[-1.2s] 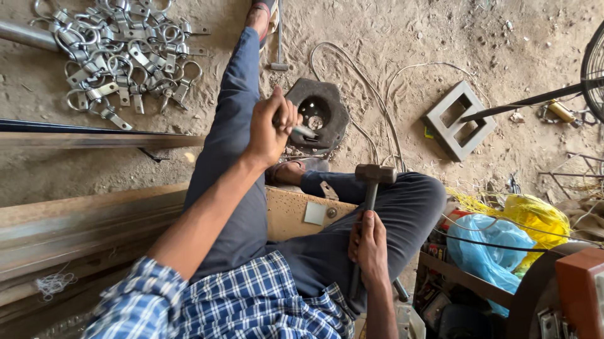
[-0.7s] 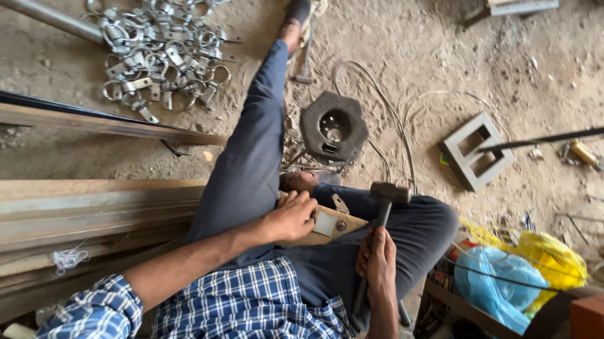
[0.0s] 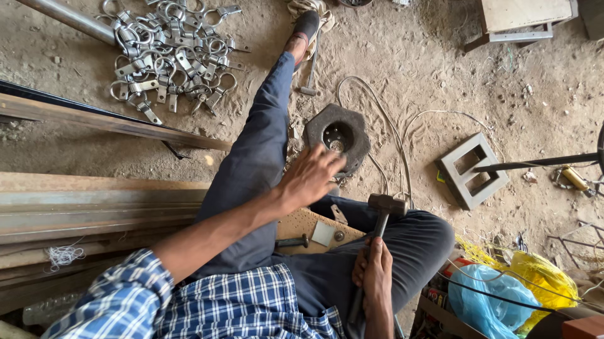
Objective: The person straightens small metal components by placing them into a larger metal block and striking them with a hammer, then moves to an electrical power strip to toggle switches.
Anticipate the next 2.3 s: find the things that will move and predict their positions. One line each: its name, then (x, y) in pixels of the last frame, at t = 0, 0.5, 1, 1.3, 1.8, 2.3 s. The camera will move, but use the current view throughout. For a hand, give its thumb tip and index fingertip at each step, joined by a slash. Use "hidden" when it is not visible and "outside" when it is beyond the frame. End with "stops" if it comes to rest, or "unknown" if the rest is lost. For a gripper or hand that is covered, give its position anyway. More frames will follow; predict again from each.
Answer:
left hand: (335, 184)/(339, 162) (333, 170)/(335, 157) (335, 165)/(333, 155) (336, 162)/(332, 155) (334, 175)/(336, 147) (345, 168)/(342, 160)

